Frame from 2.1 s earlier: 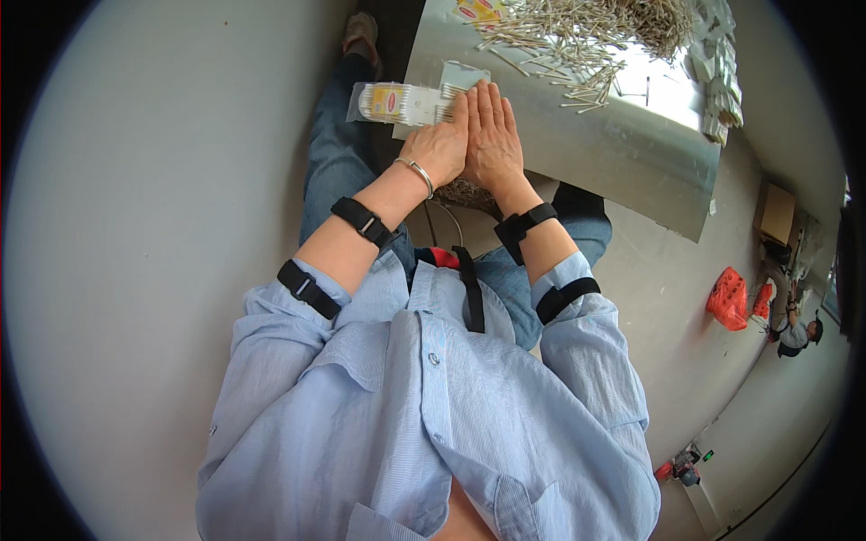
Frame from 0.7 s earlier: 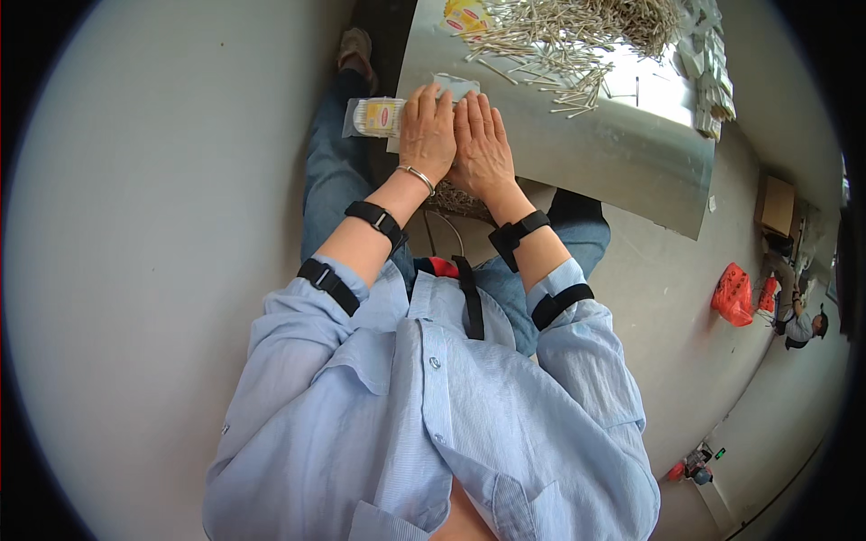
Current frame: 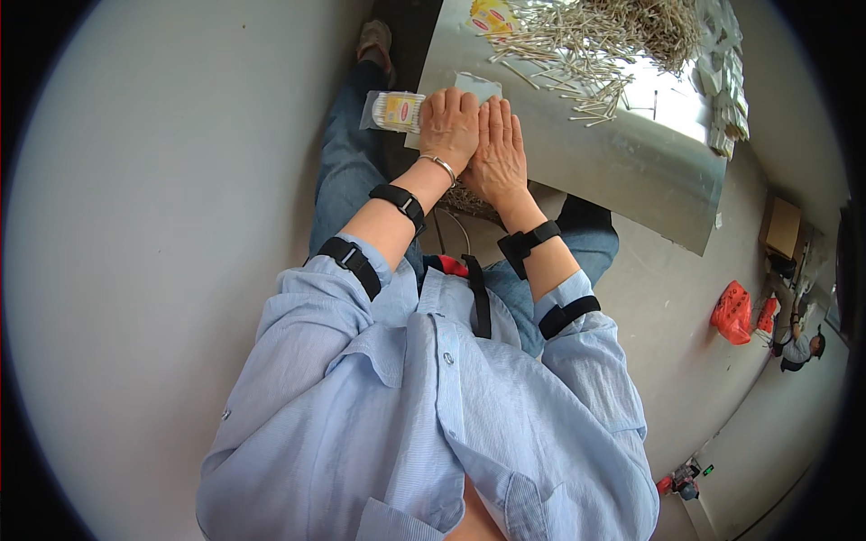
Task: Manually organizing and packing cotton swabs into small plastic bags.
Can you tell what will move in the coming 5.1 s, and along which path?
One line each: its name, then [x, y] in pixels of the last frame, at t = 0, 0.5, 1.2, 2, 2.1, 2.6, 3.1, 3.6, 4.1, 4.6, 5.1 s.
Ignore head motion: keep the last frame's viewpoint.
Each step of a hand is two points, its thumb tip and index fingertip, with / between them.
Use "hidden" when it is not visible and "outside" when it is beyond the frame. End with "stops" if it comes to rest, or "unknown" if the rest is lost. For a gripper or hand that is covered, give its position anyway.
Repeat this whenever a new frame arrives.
aligned bundle of cotton swabs: [475, 122] [477, 126] [482, 130] [476, 127] [475, 127] [469, 125] [464, 125] [463, 125] [462, 125] [461, 125] [448, 122]
left hand: [480, 112]/[469, 107] [465, 112]/[466, 105] [468, 117]/[468, 110] [476, 115]/[467, 105] [475, 116]/[466, 108] [452, 91]/[452, 80] [449, 103]/[456, 81] [469, 111]/[473, 84] [368, 90]/[356, 77] [378, 90]/[386, 109] [383, 91]/[389, 106]
right hand: [461, 154]/[485, 105] [513, 130]/[534, 98] [486, 123]/[498, 92] [471, 156]/[482, 115] [467, 162]/[482, 116] [450, 160]/[478, 111] [446, 162]/[477, 114] [456, 157]/[478, 112] unknown

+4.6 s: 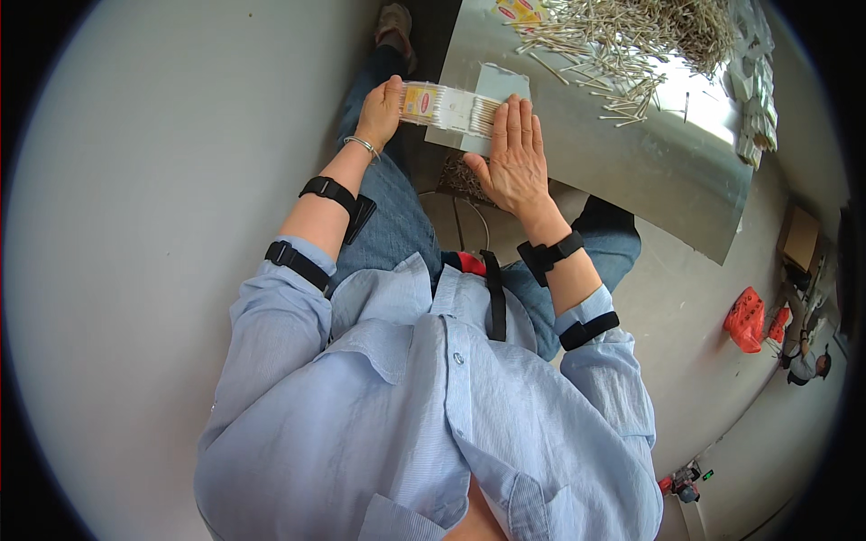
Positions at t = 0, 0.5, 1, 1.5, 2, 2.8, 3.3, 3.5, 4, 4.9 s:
clear plastic swab bag with yellow label: [418, 103] [426, 105] [431, 107] [433, 108] [425, 104] [434, 107] [435, 106] [434, 107] [434, 107] [413, 100]
aligned bundle of cotton swabs: [486, 116] [472, 113] [455, 110] [445, 107] [433, 106] [440, 108] [439, 108] [438, 108] [441, 108] hidden
left hand: [397, 76]/[405, 96] [403, 78]/[409, 93] [409, 78]/[408, 95] [410, 79]/[411, 95] [382, 72]/[424, 68] [419, 78]/[430, 86] [421, 79]/[419, 86] [420, 79]/[418, 86] [419, 78]/[420, 88] [466, 97]/[467, 84]

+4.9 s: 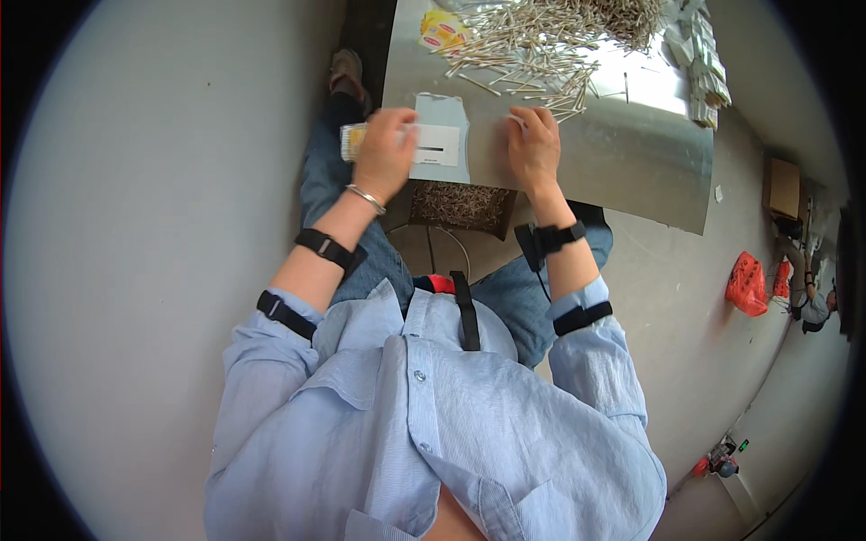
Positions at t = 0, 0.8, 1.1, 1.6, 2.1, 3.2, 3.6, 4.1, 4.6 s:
loose handful of cotton swabs: hidden [488, 62] [458, 95] [469, 122] [453, 135] [439, 137] [441, 139] [441, 144] [431, 139]
left hand: [409, 130]/[408, 118] [455, 140]/[447, 102] [453, 138]/[443, 99] [450, 139]/[451, 116] [445, 152]/[442, 127] [416, 152]/[412, 104] [419, 153]/[418, 105] [412, 143]/[403, 100] [403, 127]/[400, 99]
right hand: [507, 124]/[510, 113] [487, 71]/[487, 57] [471, 108]/[465, 98] [474, 152]/[470, 139] [470, 151]/[467, 145] [494, 129]/[491, 120] [467, 159]/[455, 147] [478, 171]/[471, 163] [454, 151]/[451, 146]

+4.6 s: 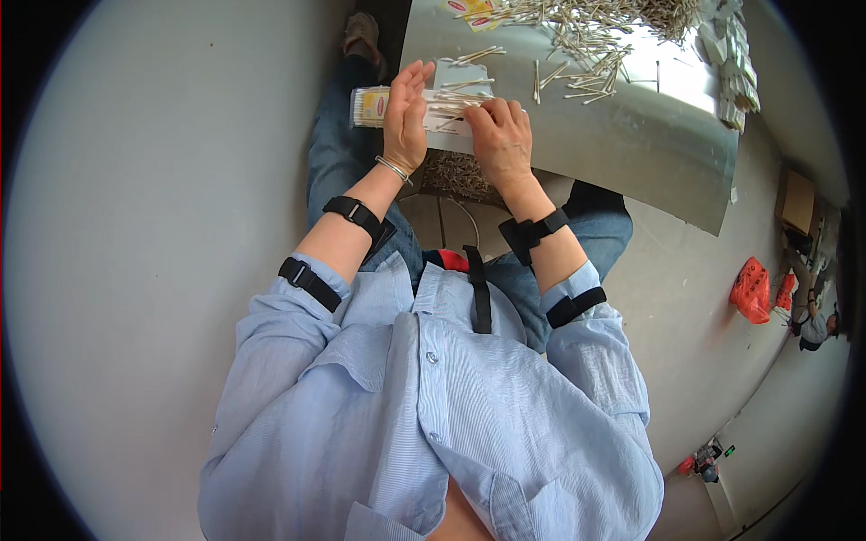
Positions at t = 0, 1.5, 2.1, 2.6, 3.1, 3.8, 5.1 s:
loose handful of cotton swabs: [449, 107] [452, 95] [463, 94] [462, 92] [468, 92] stops
wooden cotton swab: hidden hidden hidden hidden [465, 106] [464, 113] [506, 162]
left hand: [420, 92]/[418, 63] [448, 98]/[447, 92] [447, 95]/[444, 91] [447, 94]/[442, 94] [459, 104]/[456, 104] [461, 105]/[460, 111] [501, 141]/[512, 145]
right hand: [473, 121]/[470, 115] [457, 97]/[458, 92] [487, 96]/[489, 94] [474, 120]/[483, 111] [468, 114]/[475, 116] [471, 114]/[463, 121] [514, 158]/[492, 171]

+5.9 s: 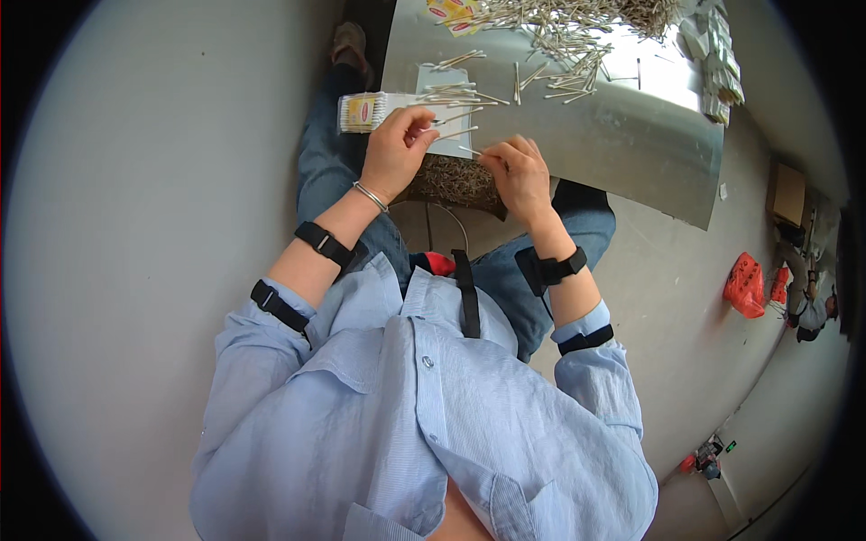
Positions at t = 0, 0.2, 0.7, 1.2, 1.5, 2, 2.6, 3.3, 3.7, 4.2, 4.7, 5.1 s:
wooden cotton swab: [476, 153] [454, 140] hidden hidden hidden hidden hidden hidden hidden hidden hidden hidden
wooden cotton swab: hidden hidden hidden hidden hidden hidden hidden [459, 110] [462, 121] [479, 145] [465, 137] [463, 133]
left hand: [442, 144]/[441, 128] [439, 148]/[439, 111] [438, 142]/[436, 121] [436, 138]/[425, 108] [435, 136]/[421, 99] [449, 142]/[454, 113] [452, 143]/[446, 131] [458, 117]/[445, 107] [467, 114]/[463, 116] [457, 124]/[462, 130] stops
right hand: [479, 161]/[481, 164] [464, 146]/[468, 143] [465, 124]/[467, 120] [444, 128]/[447, 120] [449, 111]/[453, 109] [472, 159]/[479, 169] [470, 163]/[473, 162] [474, 114]/[478, 111] [463, 135]/[470, 137] [485, 144]/[466, 164] [506, 132]/[454, 152] [473, 150]/[452, 155]

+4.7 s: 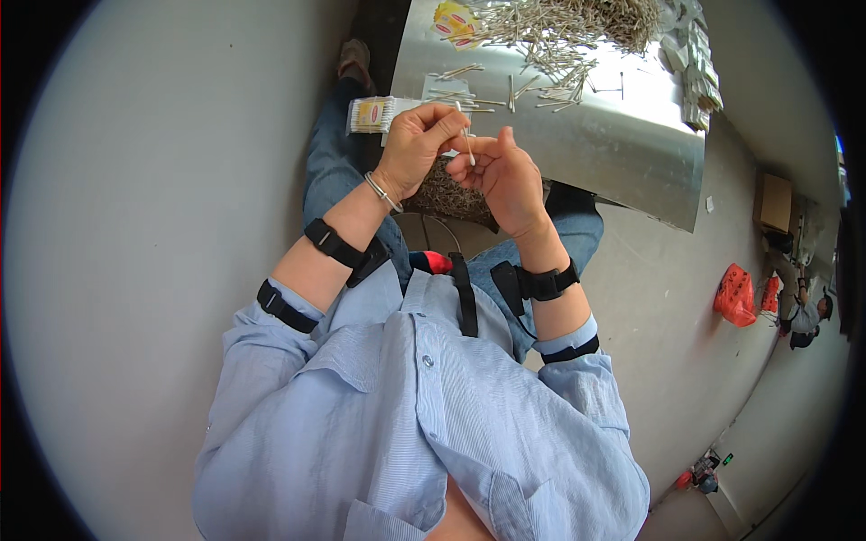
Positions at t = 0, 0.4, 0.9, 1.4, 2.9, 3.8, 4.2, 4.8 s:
loose handful of cotton swabs: [455, 101] [455, 101] [452, 121] [449, 122] [447, 128] [445, 128] [437, 120] [452, 135]
left hand: [460, 119]/[465, 127] [459, 123]/[465, 133] [442, 148]/[441, 128] [445, 145]/[442, 121] [445, 145]/[433, 103] [451, 173]/[447, 162] [442, 154]/[450, 130] [455, 106]/[455, 95]
right hand: [502, 129]/[455, 147] [472, 147]/[453, 153] [484, 155]/[486, 148] [469, 133]/[470, 130] [472, 110]/[472, 106] [477, 182]/[474, 179] [456, 120]/[456, 115] [460, 119]/[458, 128]

